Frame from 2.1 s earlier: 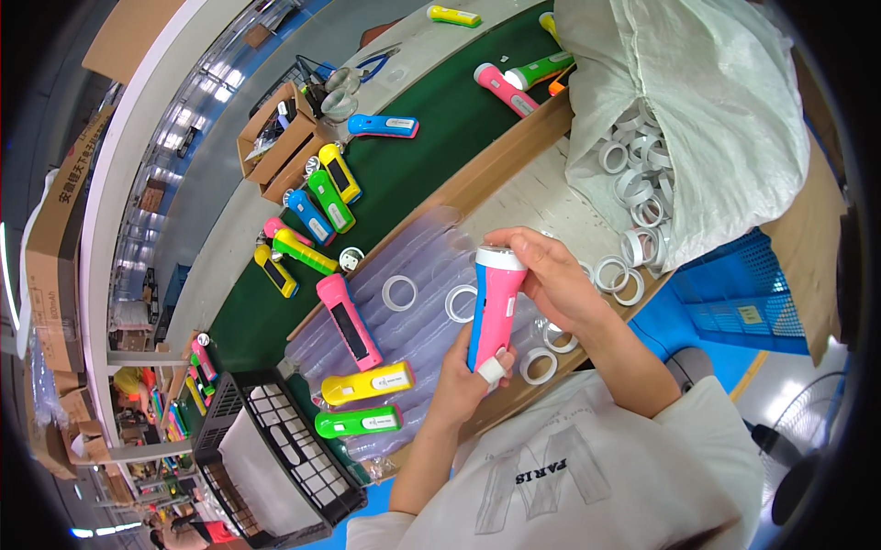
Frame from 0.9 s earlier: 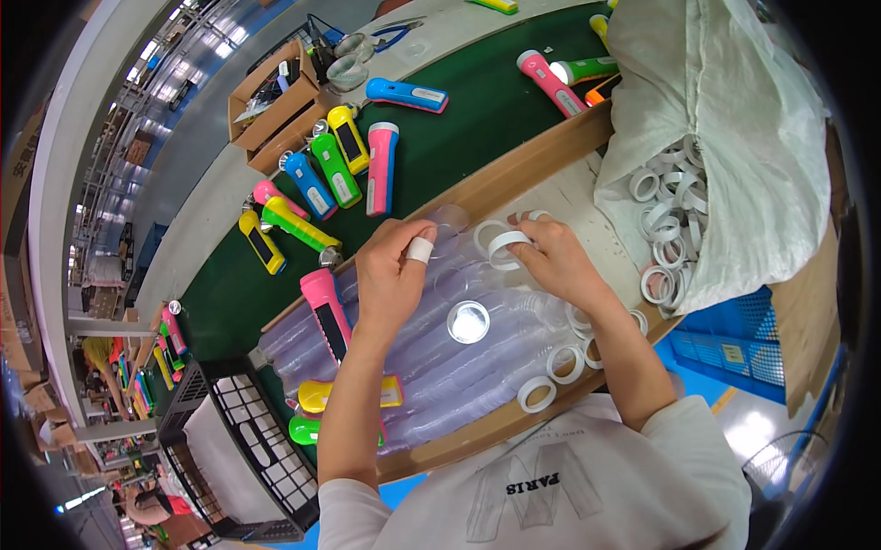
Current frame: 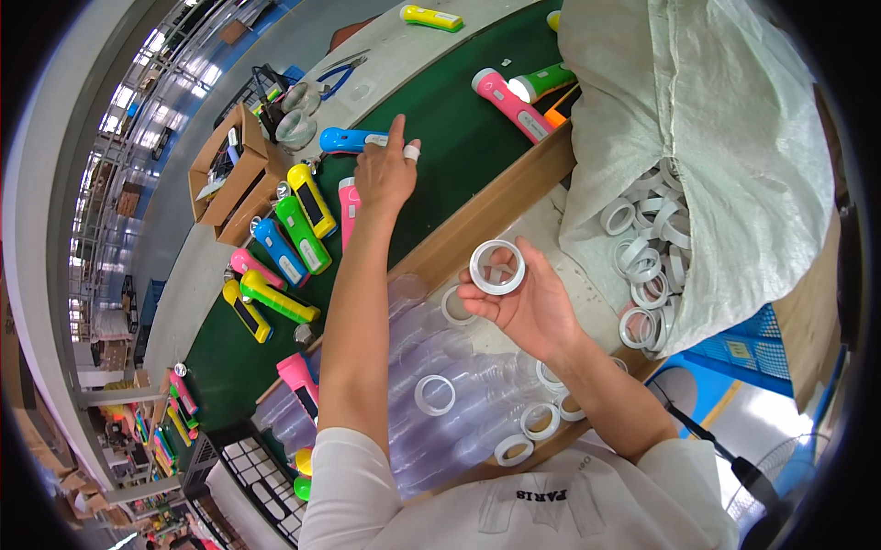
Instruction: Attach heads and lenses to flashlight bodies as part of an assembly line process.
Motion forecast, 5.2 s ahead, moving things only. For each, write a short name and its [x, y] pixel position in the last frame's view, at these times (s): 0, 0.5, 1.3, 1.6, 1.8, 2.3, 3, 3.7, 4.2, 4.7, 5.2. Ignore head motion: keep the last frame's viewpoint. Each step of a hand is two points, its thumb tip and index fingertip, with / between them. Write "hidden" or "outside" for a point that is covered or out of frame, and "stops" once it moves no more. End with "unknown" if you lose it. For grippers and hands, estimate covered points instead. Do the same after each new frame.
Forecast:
pink and blue flashlight: [358, 140] [363, 158] [393, 408] [423, 423] [419, 520] [430, 494] [456, 462] [487, 438] [448, 175] stops
white plastic head ring: [497, 267] [504, 275] [461, 340] [450, 376] outside [471, 524] [494, 450] [495, 410] [455, 139] stops
white plastic head ring: hidden hidden hidden hidden hidden hidden hidden hidden hidden [512, 285] [469, 280]
clear round lens: [497, 267] [490, 270] [465, 305] hidden hidden hidden hidden hidden hidden hidden hidden
left hand: [415, 144]/[399, 124] [373, 184]/[369, 184] [392, 460]/[375, 433] [412, 447]/[408, 416] [393, 501]/[412, 445] [421, 474]/[407, 425] [454, 445]/[427, 409] [501, 433]/[488, 397] [450, 257]/[451, 220] [431, 321]/[434, 300] [404, 316]/[417, 302]
right hand: [524, 237]/[496, 261] [527, 239]/[489, 271] [494, 269]/[444, 284] [467, 322]/[438, 314] [490, 491]/[431, 455] [469, 408]/[441, 377] [499, 328]/[465, 352] [488, 343]/[482, 322] [618, 276]/[629, 252] [539, 280]/[530, 308] [497, 251]/[485, 286]

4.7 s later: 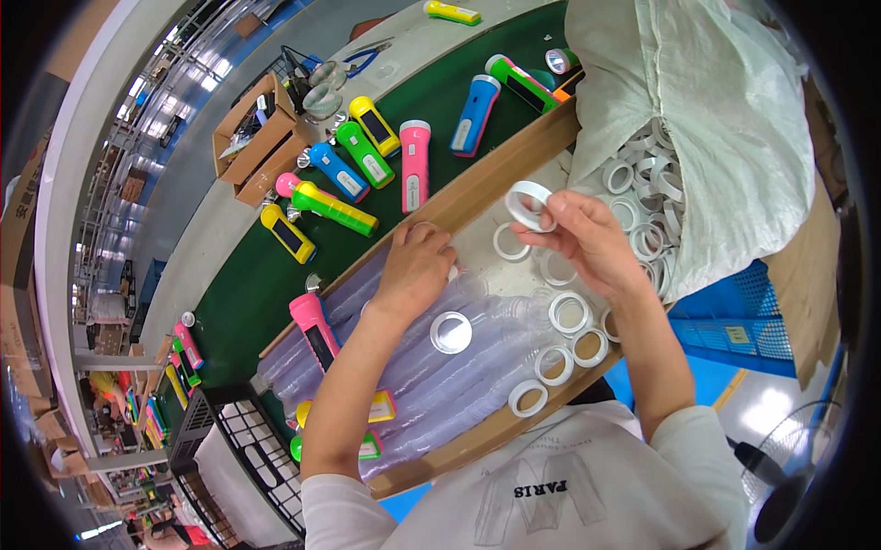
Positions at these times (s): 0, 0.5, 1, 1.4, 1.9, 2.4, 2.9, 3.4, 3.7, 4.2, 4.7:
yellow and blue flashlight: [374, 126] [374, 126] [374, 126] [374, 126] [374, 126] [395, 102] [321, 182] [423, 311] [408, 302] [418, 312] [441, 406]
white plastic head ring: [530, 206] [484, 212] [482, 216] [489, 202] [492, 201] [492, 188] [494, 212] [477, 245] [487, 243] [483, 251] [490, 415]
clear round lens: hidden [429, 232] [431, 230] [480, 227] [490, 225] [497, 224] [489, 227] [475, 243] hidden hidden hidden
left hand: [447, 267]/[450, 247] [421, 260]/[435, 247] [417, 222]/[420, 208] [453, 215]/[465, 205] [446, 214]/[443, 190] [426, 132]/[416, 120] [331, 234]/[333, 205] [403, 388]/[418, 348] [340, 328]/[376, 290] [401, 376]/[398, 322] [412, 429]/[434, 372]
right hand: [554, 200]/[546, 229] [514, 188]/[503, 219] [501, 202]/[485, 229] [501, 202]/[473, 222] [513, 200]/[490, 223] [521, 196]/[494, 215] [511, 200]/[491, 227] [494, 214]/[459, 231] [498, 213]/[461, 212] [488, 221]/[456, 234] [536, 374]/[476, 323]

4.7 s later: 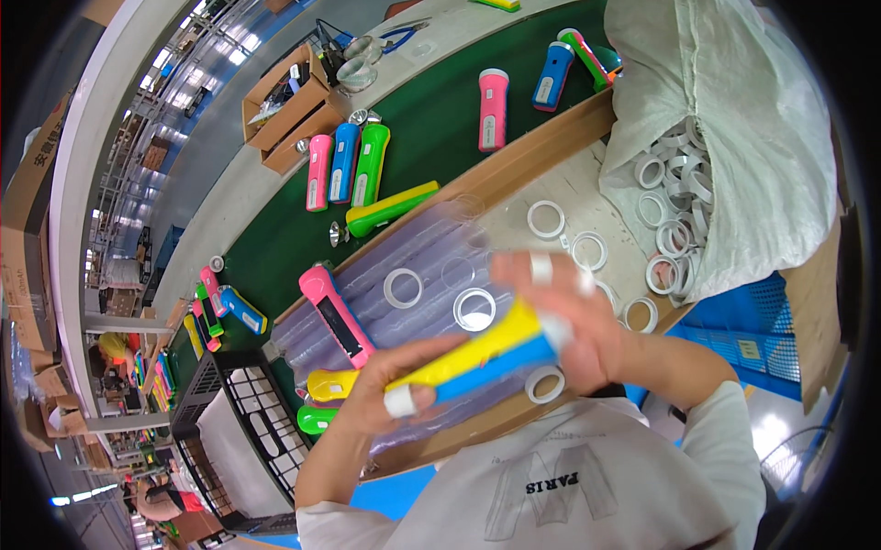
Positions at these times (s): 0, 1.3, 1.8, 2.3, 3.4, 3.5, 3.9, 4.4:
yellow and blue flashlight: [475, 357] [511, 305] [525, 336] [537, 383] [517, 94] stops
green and yellow flashlight: [369, 165] [369, 165] [369, 165] [369, 165] [369, 165] [369, 165] [369, 165] [417, 123]
white plastic head ring: [553, 330] hidden [531, 263] [555, 304] [520, 59] stops
white plastic head ring: [546, 219] [546, 219] [546, 219] [546, 219] [535, 214] [537, 212] [544, 202] [540, 197]
clear round lens: hidden hidden hidden hidden hidden hidden [512, 200] [538, 200]
left hand: [431, 397]/[457, 341] [481, 347]/[487, 311] [491, 374]/[505, 328] [535, 448]/[566, 394] [503, 226]/[511, 200] [507, 221]/[517, 200] [518, 195]/[517, 178] [425, 151]/[398, 134]
right hand: [566, 343]/[510, 285] [519, 224]/[504, 253] [542, 243]/[509, 233] [594, 292]/[556, 285] [532, 240]/[540, 219] [531, 237]/[538, 218] [562, 183]/[538, 193] [559, 176]/[537, 197]

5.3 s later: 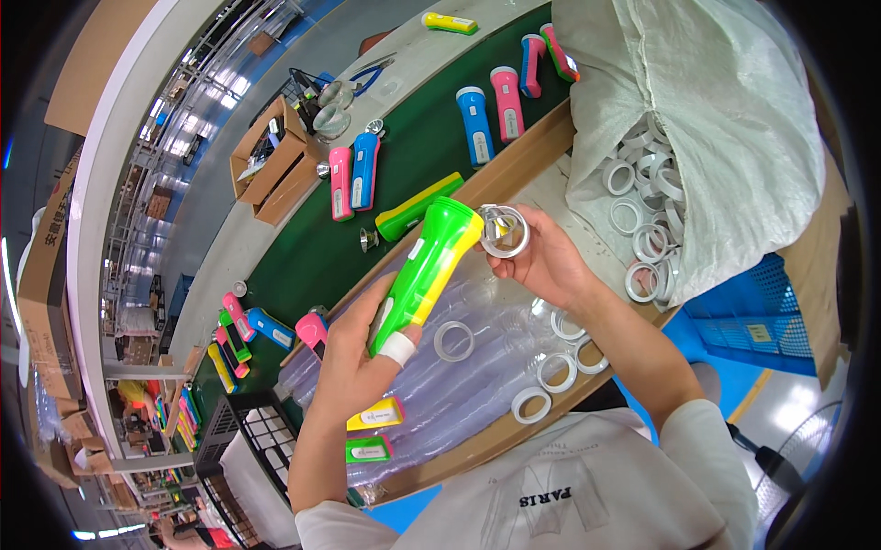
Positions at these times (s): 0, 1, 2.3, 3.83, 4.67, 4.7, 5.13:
green and yellow flashlight: [427, 272] [463, 289] [458, 356] [476, 349] [480, 412] [479, 408] [473, 372]
white plastic head ring: [504, 231] [508, 235] [505, 303] [496, 272] [516, 327] [515, 324] [505, 305]
left hand: [416, 334]/[401, 279] [437, 347]/[430, 293] [449, 392]/[428, 347] [492, 373]/[465, 334] [507, 440]/[522, 386] [512, 442]/[522, 386] [511, 395]/[481, 355]
right hand: [523, 204]/[484, 215] [522, 211]/[481, 220] [512, 271]/[482, 276] [523, 247]/[476, 243] [529, 320]/[520, 317] [531, 324]/[523, 320] [489, 315]/[495, 296]

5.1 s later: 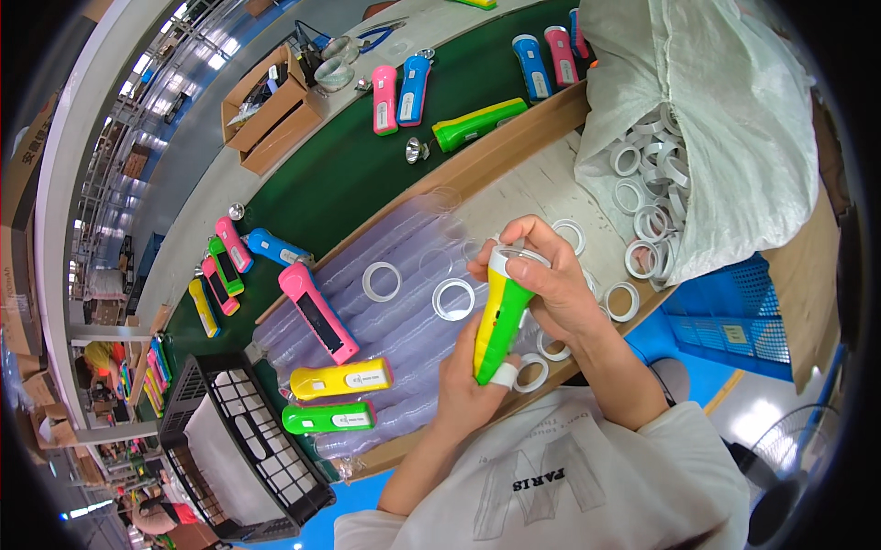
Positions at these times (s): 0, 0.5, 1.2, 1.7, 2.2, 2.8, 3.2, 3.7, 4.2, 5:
green and yellow flashlight: [501, 316] [513, 328] [510, 295] [504, 304] [367, 168] [425, 158] stops
pink and blue flashlight: [413, 89] [413, 89] [413, 89] [413, 89] [413, 89] [413, 89] [413, 89] [409, 97] [407, 237] [425, 290]
pink flashlight body: [384, 99] [384, 99] [384, 99] [384, 99] [384, 99] [384, 99] [426, 54] [376, 105] [411, 104] [411, 104]
white plastic head ring: [516, 260] [528, 275] [526, 244] [513, 251] [383, 144] [445, 132] stops
white plastic head ring: [566, 236] [566, 236] [566, 236] [566, 236] [563, 234] [515, 195] [505, 191] [516, 174] [500, 199] [523, 251]
clear round lens: hidden hidden hidden hidden [440, 204] [446, 197] [502, 203] [507, 190] [496, 206] hidden
left hand: [513, 358]/[486, 313] [519, 366]/[500, 321] [502, 344]/[486, 310] [513, 348]/[477, 299] [368, 188]/[344, 167] [436, 188]/[438, 182] [443, 94]/[430, 81] [379, 153]/[361, 150] [384, 309]/[373, 265] [376, 356]/[374, 280]
right hand: [509, 263]/[513, 246] [547, 288]/[548, 275] [531, 229]/[500, 227] [495, 250]/[482, 234] [555, 254]/[565, 228] [519, 223]/[515, 173] [508, 225]/[504, 157] [510, 212]/[515, 143] [498, 233]/[498, 159] [524, 296]/[502, 209]

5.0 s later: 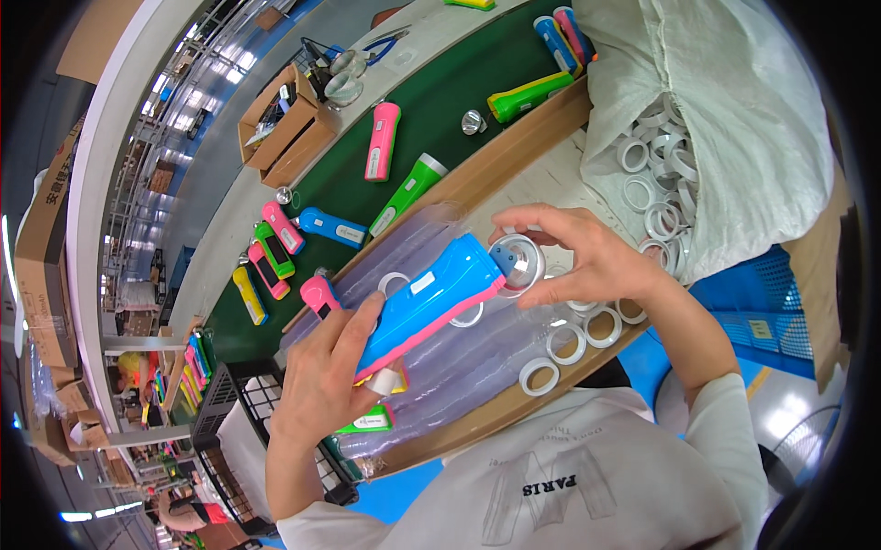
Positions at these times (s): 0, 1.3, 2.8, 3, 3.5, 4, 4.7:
pink and blue flashlight: [427, 302] [486, 290] [500, 319] [515, 350] [506, 317] [528, 331] [530, 318]
white plastic head ring: [516, 264] hidden [503, 263] [524, 280] [518, 265] [529, 260] [535, 261]
left hand: [385, 365]/[376, 297] [455, 349]/[464, 303] [510, 366]/[494, 324] [533, 401]/[529, 351] [516, 356]/[486, 312] [552, 392]/[549, 342] [544, 372]/[526, 324]
right hand: [521, 306]/[496, 222] [506, 224]/[491, 252] [527, 253]/[496, 238] [533, 277]/[515, 262] [514, 268]/[522, 252] [535, 256]/[525, 247] [541, 252]/[537, 252]

